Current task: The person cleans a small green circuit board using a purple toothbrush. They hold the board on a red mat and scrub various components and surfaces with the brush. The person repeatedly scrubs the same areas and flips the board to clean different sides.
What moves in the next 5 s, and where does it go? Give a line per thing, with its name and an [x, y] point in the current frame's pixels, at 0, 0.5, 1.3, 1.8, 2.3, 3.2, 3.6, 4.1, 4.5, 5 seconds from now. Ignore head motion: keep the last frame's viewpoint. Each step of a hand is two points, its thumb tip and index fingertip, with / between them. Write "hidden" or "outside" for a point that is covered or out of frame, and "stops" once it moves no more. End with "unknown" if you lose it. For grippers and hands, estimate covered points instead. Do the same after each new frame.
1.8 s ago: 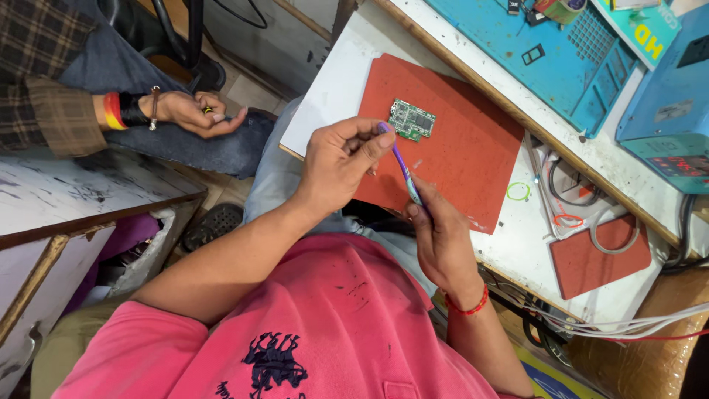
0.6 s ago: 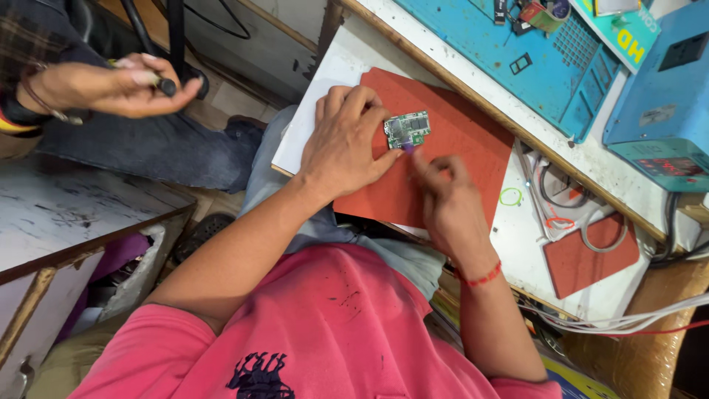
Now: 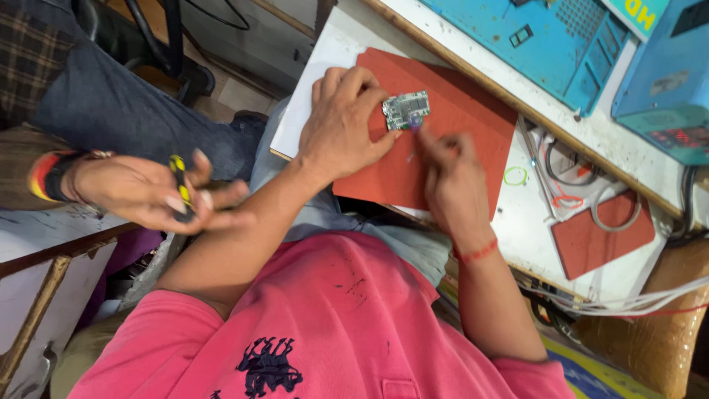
purple toothbrush: [424, 135] [415, 140] [426, 128] [425, 129] [410, 155] [422, 137] [433, 123] [413, 123] [414, 140] [421, 135]
left hand: [393, 137]/[385, 100] [389, 137]/[380, 89] [395, 134]/[387, 101] [396, 135]/[389, 95] [392, 140]/[386, 88] [397, 139]/[389, 108] [396, 137]/[392, 91] [395, 138]/[393, 92] [396, 137]/[395, 98] [403, 137]/[400, 101]
right hand: [430, 152]/[420, 121] [430, 158]/[411, 127] [435, 154]/[425, 122] [436, 156]/[421, 125] [430, 179]/[413, 139] [436, 163]/[423, 130] [439, 153]/[431, 119] [422, 158]/[410, 123] [434, 175]/[422, 133] [439, 172]/[423, 127]

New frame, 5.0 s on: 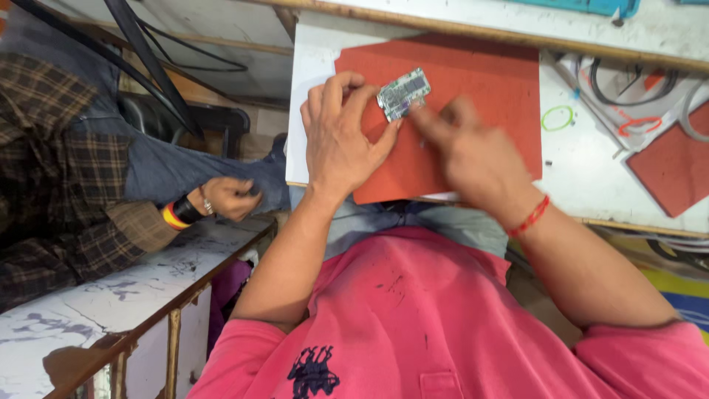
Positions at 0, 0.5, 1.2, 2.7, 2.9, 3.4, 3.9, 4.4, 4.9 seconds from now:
purple toothbrush: [418, 112] [418, 112] [430, 92] [421, 116] [434, 107] [445, 110] [427, 110] [430, 108] [433, 98]
right hand: [452, 143]/[418, 103] [451, 123]/[419, 94] [448, 137]/[417, 107] [451, 132]/[426, 99] [453, 134]/[432, 99] [460, 132]/[445, 97] [437, 125]/[425, 96] [454, 126]/[432, 95] [448, 121]/[426, 90]

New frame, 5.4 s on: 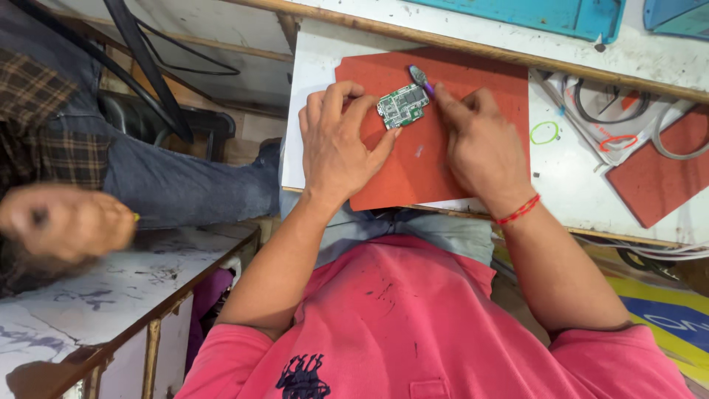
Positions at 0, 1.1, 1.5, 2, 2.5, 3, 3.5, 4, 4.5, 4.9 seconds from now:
purple toothbrush: [439, 99] [429, 101] [411, 132] [430, 123] [447, 120] [442, 113] [429, 127] [437, 106] [432, 100] [421, 122]
small green circuit board: [402, 105] [402, 107] [405, 108] [417, 92] [409, 100] [397, 105] stops
right hand: [451, 123]/[430, 90] [450, 133]/[420, 102] [434, 149]/[407, 122] [448, 156]/[421, 122] [461, 156]/[440, 115] [455, 150]/[428, 114] [441, 145]/[421, 112] [452, 137]/[426, 107] [445, 134]/[422, 102] [444, 144]/[419, 108]

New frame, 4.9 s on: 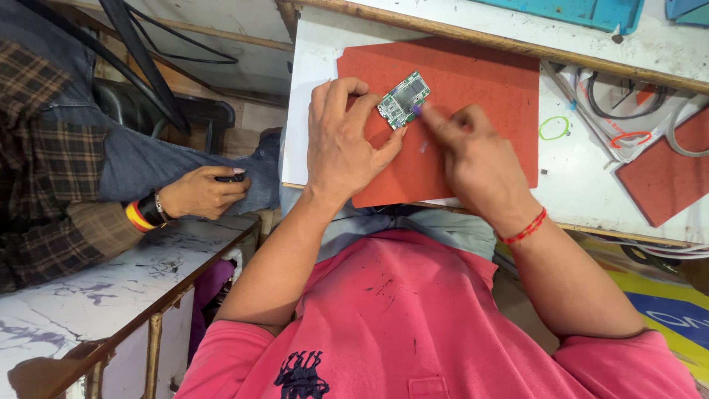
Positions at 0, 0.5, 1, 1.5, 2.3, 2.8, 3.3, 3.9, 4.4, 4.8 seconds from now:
purple toothbrush: [429, 116] [438, 106] [430, 111] [418, 113] [419, 121] [419, 112] [428, 119] [439, 100] [430, 116] [441, 126]
right hand: [452, 140]/[426, 102] [453, 133]/[432, 99] [456, 125]/[430, 96] [443, 132]/[416, 103] [442, 134]/[413, 108] [450, 132]/[418, 99] [454, 135]/[430, 104] [456, 129]/[434, 97] [449, 135]/[428, 103] [464, 144]/[436, 111]

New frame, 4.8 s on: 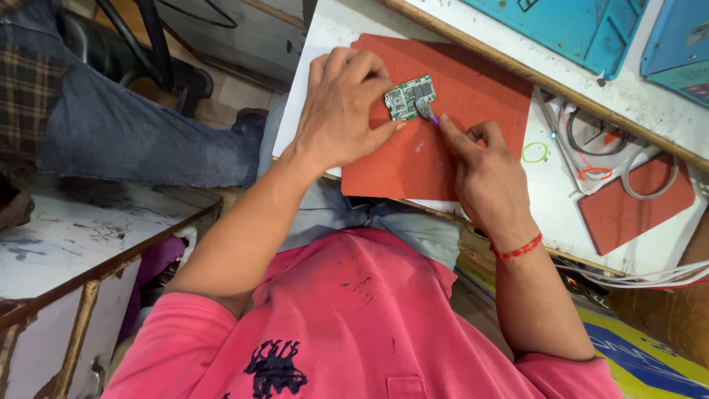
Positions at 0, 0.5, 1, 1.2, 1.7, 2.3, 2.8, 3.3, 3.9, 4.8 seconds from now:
purple toothbrush: [443, 127] [444, 98] [447, 106] [427, 120] [432, 128] [421, 102] [415, 127] [422, 114] [444, 101] [443, 101]
left hand: [398, 124]/[391, 91] [401, 122]/[394, 85] [401, 125]/[392, 88] [399, 125]/[391, 89] [403, 118]/[387, 75] [399, 117]/[386, 76] [399, 122]/[390, 80] [403, 114]/[392, 75] [397, 119]/[388, 82] [397, 121]/[386, 87]
right hand: [462, 149]/[441, 112] [451, 135]/[434, 103] [450, 136]/[437, 100] [445, 141]/[426, 106] [447, 153]/[429, 118] [441, 128]/[420, 95] [440, 150]/[421, 112] [447, 134]/[430, 99] [453, 126]/[440, 91] [444, 129]/[434, 96]

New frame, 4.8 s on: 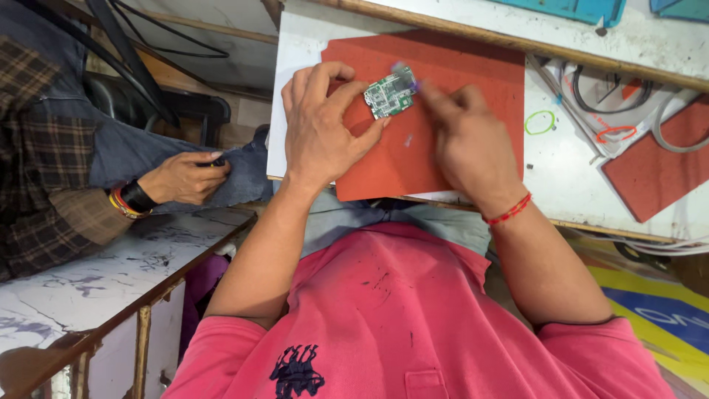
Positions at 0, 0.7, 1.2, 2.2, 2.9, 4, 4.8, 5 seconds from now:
purple toothbrush: [427, 94] [422, 100] [416, 104] [405, 111] [401, 116] [395, 103] [417, 118] [421, 90]
small green circuit board: [390, 94] [403, 86] [404, 89] [402, 88] [397, 86] [397, 92] stops
left hand: [383, 122]/[365, 92] [395, 121]/[380, 86] [394, 123]/[379, 87] [391, 119]/[375, 87] [388, 118]/[371, 85] [384, 124]/[364, 82] [386, 120]/[368, 87] [386, 121]/[370, 88]
right hand: [433, 121]/[417, 91] [443, 131]/[421, 89] [437, 134]/[415, 94] [422, 143]/[401, 104] [427, 143]/[401, 106] [414, 130]/[388, 97] [435, 145]/[413, 110] [430, 123]/[415, 90]

